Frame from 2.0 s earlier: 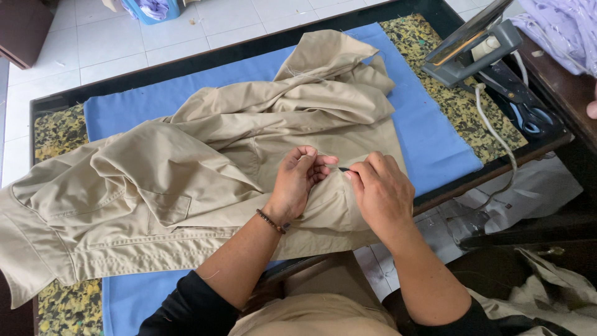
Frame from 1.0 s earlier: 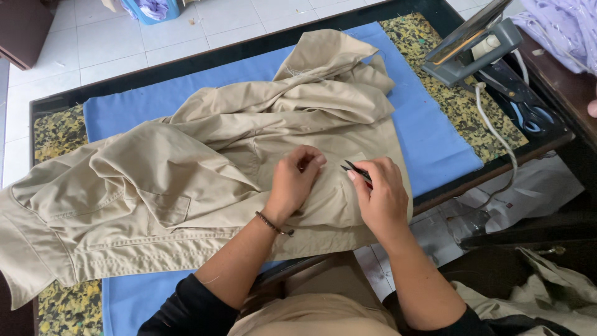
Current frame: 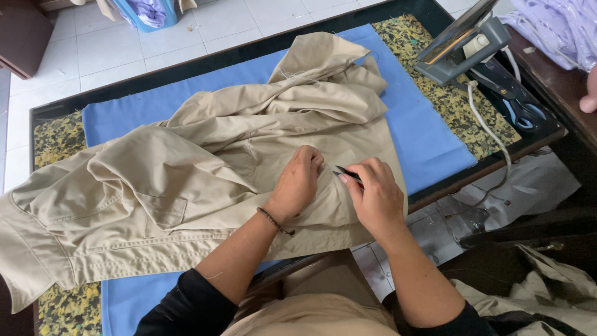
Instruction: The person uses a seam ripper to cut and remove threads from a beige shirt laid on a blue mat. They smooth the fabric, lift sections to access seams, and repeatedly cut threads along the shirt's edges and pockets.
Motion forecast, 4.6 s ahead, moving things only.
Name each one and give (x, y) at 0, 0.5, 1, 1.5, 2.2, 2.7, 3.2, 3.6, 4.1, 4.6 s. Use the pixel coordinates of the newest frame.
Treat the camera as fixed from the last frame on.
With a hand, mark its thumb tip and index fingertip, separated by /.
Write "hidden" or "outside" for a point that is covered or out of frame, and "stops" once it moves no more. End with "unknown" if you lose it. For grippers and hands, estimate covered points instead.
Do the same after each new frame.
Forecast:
beige shirt: (223, 175) (222, 176) (221, 175) (221, 175) (204, 176) (181, 175) (182, 178) (185, 178) stops
black and red thread snips: (351, 174) (340, 169) (369, 164) (383, 196) (301, 168) (272, 170) (254, 168) (263, 163) (276, 180) (263, 170)
left hand: (316, 158)/(315, 166) (323, 161)/(324, 165) (332, 183)/(331, 186) (364, 232)/(360, 224) (263, 180)/(259, 179) (227, 169)/(229, 176) (239, 174)/(236, 175) (241, 168)/(237, 171) (238, 162)/(236, 176) (245, 170)/(240, 187)
right hand: (342, 176)/(350, 174) (338, 173)/(346, 171) (360, 161)/(365, 161) (361, 198)/(371, 185) (274, 170)/(279, 174) (260, 172)/(258, 169) (247, 169)/(247, 166) (254, 163)/(253, 160) (254, 173)/(259, 171) (257, 167)/(253, 164)

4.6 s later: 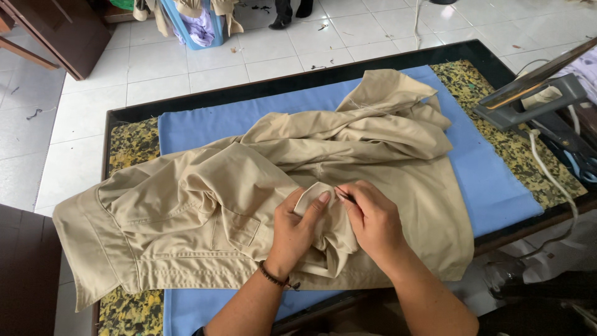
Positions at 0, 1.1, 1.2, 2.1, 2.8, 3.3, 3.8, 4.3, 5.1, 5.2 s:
black and red thread snips: (348, 197) (346, 199) (346, 199) (346, 199) (344, 200) (366, 198) (348, 200) (345, 201) (365, 216) (363, 216)
left hand: (328, 194)/(320, 211) (320, 194)/(317, 207) (320, 193)/(314, 210) (324, 193)/(316, 213) (325, 194)/(319, 213) (335, 196)/(328, 210) (328, 198)/(322, 209) (327, 198)/(320, 210) (328, 223)/(333, 220) (328, 226)/(335, 220)
right hand: (342, 193)/(337, 190) (344, 206)/(347, 192) (343, 204)/(346, 192) (342, 203)/(347, 196) (341, 202)/(344, 193) (347, 190)/(346, 189) (344, 202)/(339, 190) (346, 203)/(340, 195) (357, 220)/(360, 210) (356, 218)/(359, 210)

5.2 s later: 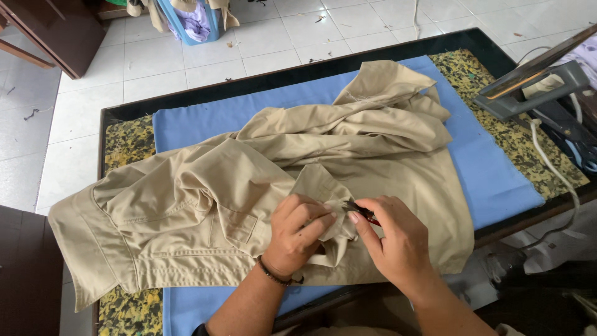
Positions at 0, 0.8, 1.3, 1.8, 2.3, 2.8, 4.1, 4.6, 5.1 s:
black and red thread snips: (362, 211) (375, 219) (364, 231) (372, 228) (366, 221) (363, 222) (365, 222) (372, 221) (368, 216)
right hand: (355, 213)/(357, 204) (352, 219)/(354, 198) (340, 219)/(335, 211) (352, 211)/(348, 210) (361, 225)/(359, 208) (357, 223)/(357, 211) (361, 224)/(361, 213) (362, 222)/(363, 214) (365, 221)/(362, 207)

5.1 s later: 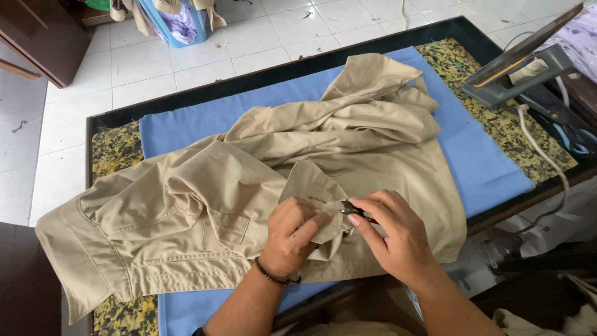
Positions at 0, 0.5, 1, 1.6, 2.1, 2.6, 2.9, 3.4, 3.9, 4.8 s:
black and red thread snips: (356, 211) (354, 212) (363, 213) (371, 223) (354, 183) (365, 195) (341, 201) (339, 202) (360, 205) (335, 198)
left hand: (324, 222)/(329, 214) (324, 223)/(330, 216) (324, 224)/(330, 215) (335, 252)/(335, 223) (328, 207)/(299, 182) (316, 200)/(315, 198) (317, 195)/(315, 195) (321, 198)/(318, 198) (320, 202)/(319, 205) (316, 196)/(316, 211)
right hand: (354, 216)/(351, 202) (351, 213)/(351, 206) (355, 215)/(353, 208) (348, 229)/(356, 233) (331, 187)/(333, 177) (360, 180)/(350, 194) (344, 201)/(335, 197) (340, 203)/(336, 198) (336, 206)/(343, 188) (336, 203)/(338, 190)

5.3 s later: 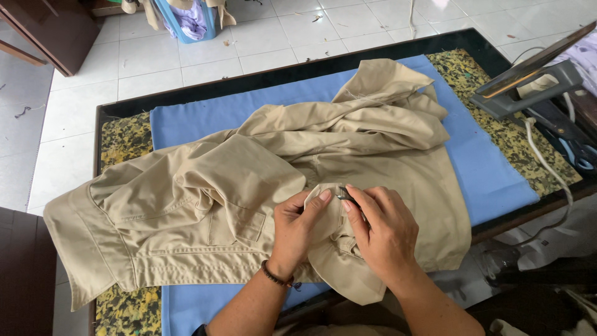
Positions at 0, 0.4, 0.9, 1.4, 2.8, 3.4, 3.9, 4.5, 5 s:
beige shirt: (266, 189) (265, 188) (265, 188) (266, 189) (266, 190) (267, 188) (282, 183) (281, 192) (283, 199)
black and red thread snips: (348, 196) (346, 196) (346, 195) (347, 195) (356, 198) (430, 261) (374, 186) (321, 189) (447, 174)
left hand: (328, 194)/(327, 211) (326, 194)/(325, 211) (325, 190)/(326, 199) (326, 191)/(326, 202) (334, 193)/(333, 202) (372, 253)/(402, 247) (295, 267)/(291, 269) (208, 300)/(212, 300) outside
right hand: (348, 201)/(351, 188) (348, 200)/(349, 188) (345, 199)/(347, 188) (346, 199)/(348, 188) (352, 201)/(354, 185) (403, 266)/(405, 252) (361, 192)/(358, 184) (311, 197)/(320, 198) (425, 175)/(433, 172)

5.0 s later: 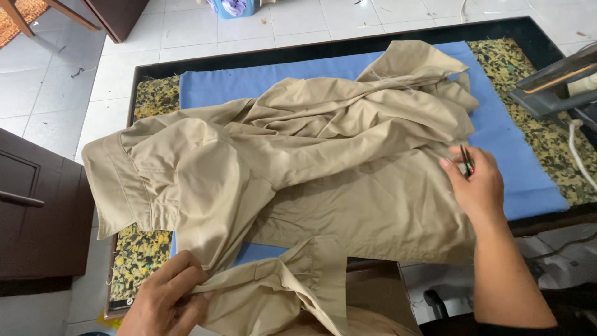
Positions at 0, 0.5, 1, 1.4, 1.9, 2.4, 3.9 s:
beige shirt: (291, 163) (288, 179) (291, 182) (284, 187) (289, 182) (298, 182) (280, 199)
black and red thread snips: (466, 162) (508, 177) (461, 189) (367, 201) (364, 197) (423, 178) (391, 98)
left hand: (207, 287)/(201, 292) outside (154, 281)/(147, 263) (250, 251)/(249, 247) (242, 247)/(243, 253) (161, 264)/(145, 262) (234, 248)/(207, 202)
right hand: (442, 161)/(451, 159) (498, 174)/(492, 165) (444, 188)/(451, 183) (347, 197)/(347, 192) (346, 192)/(349, 190) (398, 168)/(407, 163) (373, 97)/(389, 90)

